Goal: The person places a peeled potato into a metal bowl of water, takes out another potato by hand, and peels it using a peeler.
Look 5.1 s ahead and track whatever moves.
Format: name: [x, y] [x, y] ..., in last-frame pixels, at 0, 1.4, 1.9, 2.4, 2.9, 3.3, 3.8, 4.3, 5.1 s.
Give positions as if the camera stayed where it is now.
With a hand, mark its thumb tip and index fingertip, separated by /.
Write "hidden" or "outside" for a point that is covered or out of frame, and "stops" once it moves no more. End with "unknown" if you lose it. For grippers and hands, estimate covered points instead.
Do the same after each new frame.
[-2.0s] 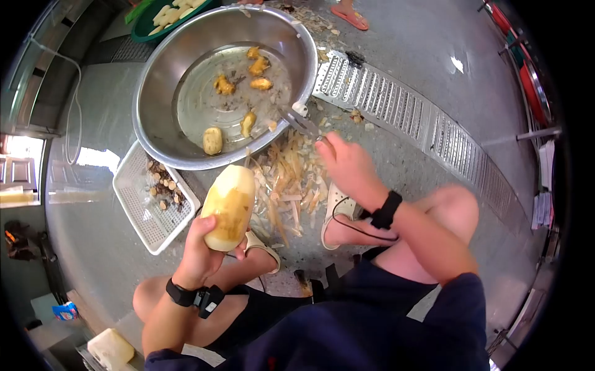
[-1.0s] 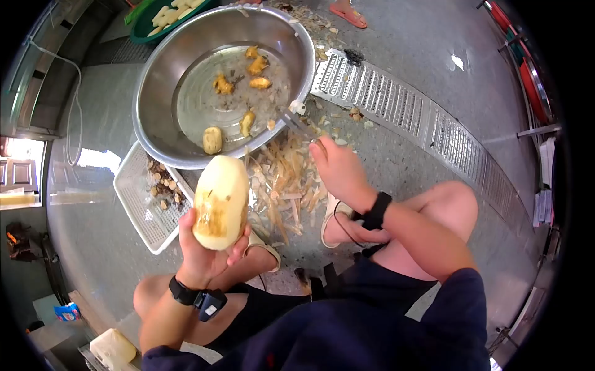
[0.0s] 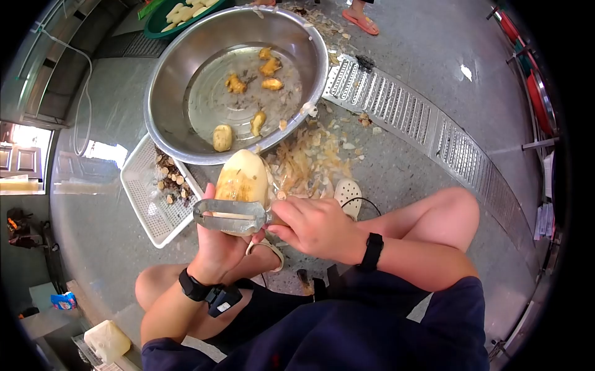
large partly peeled potato: [242, 188] [212, 192] [237, 191] [230, 190] [227, 199] [235, 194] [237, 200] [217, 200] [213, 204]
metal peeler with wooden handle: [255, 217] [297, 160] [257, 205] [250, 212] [281, 176] [251, 233] [264, 191] [257, 203] [295, 139]
left hand: [202, 184]/[250, 179] [177, 183]/[228, 172] [200, 190]/[237, 174] [192, 183]/[237, 173] [194, 184]/[239, 176] [197, 187]/[240, 178] [210, 185]/[247, 183] [191, 188]/[234, 179] [194, 186]/[242, 177]
right hand: [271, 230]/[279, 212] [309, 175]/[313, 178] [274, 220]/[283, 208] [269, 223]/[279, 206] [292, 192]/[299, 185] [270, 240]/[280, 222] [281, 201]/[294, 191] [274, 220]/[285, 206] [304, 165]/[309, 159]

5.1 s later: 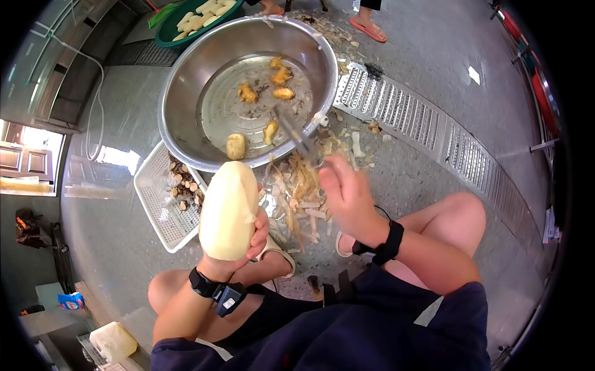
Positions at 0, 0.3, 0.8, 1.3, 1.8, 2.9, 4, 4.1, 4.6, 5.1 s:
large partly peeled potato: [229, 211] [265, 220] [252, 209] [252, 209] [256, 224] [254, 223] [245, 205] [244, 204] [247, 205] [234, 198]
metal peeler with wooden handle: [307, 148] [290, 183] [275, 215] [270, 234] [321, 128] [308, 152] [268, 231] [266, 231] [263, 227] [256, 209]
left hand: [211, 193]/[256, 185] [233, 200]/[285, 203] [216, 192]/[252, 182] [219, 189]/[254, 182] [221, 197]/[263, 196] [226, 200]/[269, 199] [210, 189]/[251, 181] [209, 188]/[252, 181] [210, 187]/[246, 178] [203, 187]/[235, 174]
right hand: [315, 174]/[320, 168] [286, 198]/[291, 185] [289, 229]/[292, 208] [290, 240]/[295, 220] [333, 143]/[338, 145] [311, 170]/[319, 166] [285, 240]/[293, 223] [286, 236]/[294, 219] [282, 230]/[291, 213] [272, 223]/[285, 210]

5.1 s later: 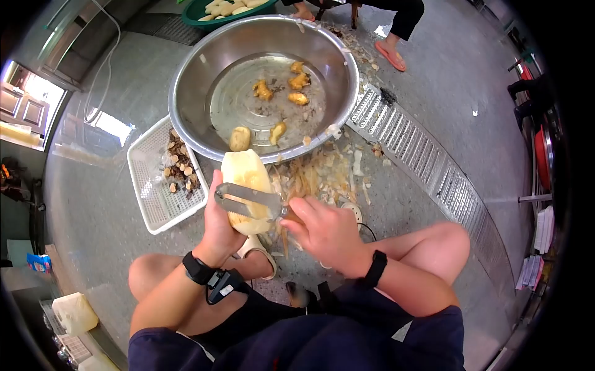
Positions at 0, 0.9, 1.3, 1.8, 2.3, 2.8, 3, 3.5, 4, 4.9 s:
large partly peeled potato: [246, 190] [259, 210] [261, 209] [261, 196] [261, 197] [259, 203] [251, 207] [252, 205] [253, 212] [255, 199]
metal peeler with wooden handle: [270, 206] [305, 158] [321, 157] [275, 221] [277, 202] [278, 198] [339, 146] [294, 196] [321, 170] [277, 223]
left hand: [217, 173]/[252, 167] [227, 179]/[273, 185] [225, 180]/[269, 182] [224, 176]/[269, 173] [225, 173]/[266, 173] [232, 181]/[265, 183] [225, 183]/[268, 186] [224, 174]/[269, 178] [224, 185]/[267, 190] [228, 174]/[272, 182]
right hand: [284, 222]/[298, 212] [311, 181]/[320, 179] [310, 180]/[319, 166] [290, 237]/[299, 216] [290, 216]/[310, 206] [295, 208]/[311, 202] [343, 164]/[351, 170] [305, 210]/[320, 200] [332, 188]/[335, 187] [294, 224]/[308, 212]

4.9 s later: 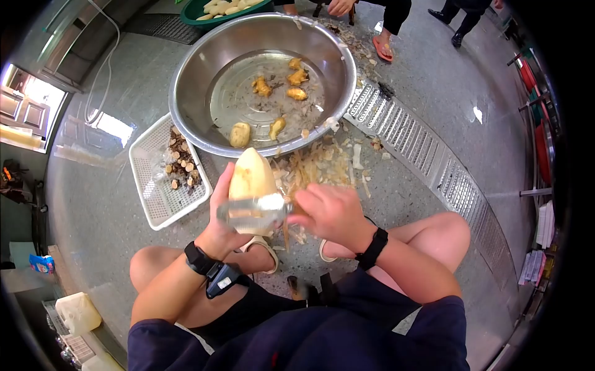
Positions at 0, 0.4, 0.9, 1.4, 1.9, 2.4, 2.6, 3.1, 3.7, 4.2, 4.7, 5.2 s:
large partly peeled potato: [253, 187] [249, 192] [254, 196] [249, 195] [254, 191] [252, 195] [257, 208] [258, 187] [253, 188] [259, 198] [267, 200] [253, 186]
metal peeler with wooden handle: [275, 211] [296, 181] [275, 206] [327, 137] [270, 222] [281, 190] [328, 133] [273, 218] [272, 214] [289, 176] [283, 176] [274, 212]
left hand: [227, 163]/[269, 170] [219, 165]/[264, 173] [226, 167]/[268, 174] [223, 167]/[265, 176] [224, 165]/[263, 171] [225, 164]/[269, 178] [229, 174]/[273, 186] [228, 161]/[265, 165] [226, 161]/[262, 162] [233, 165]/[266, 168] [240, 166]/[273, 172] [227, 163]/[255, 164]
right hand: [291, 211]/[305, 199] [304, 199]/[318, 190] [292, 219]/[305, 202] [331, 160]/[341, 159] [286, 229]/[302, 216] [295, 201]/[314, 192] [327, 155]/[341, 159] [287, 229]/[296, 210] [289, 223]/[302, 207] [298, 189]/[315, 185] [284, 201]/[292, 185] [289, 223]/[301, 208]

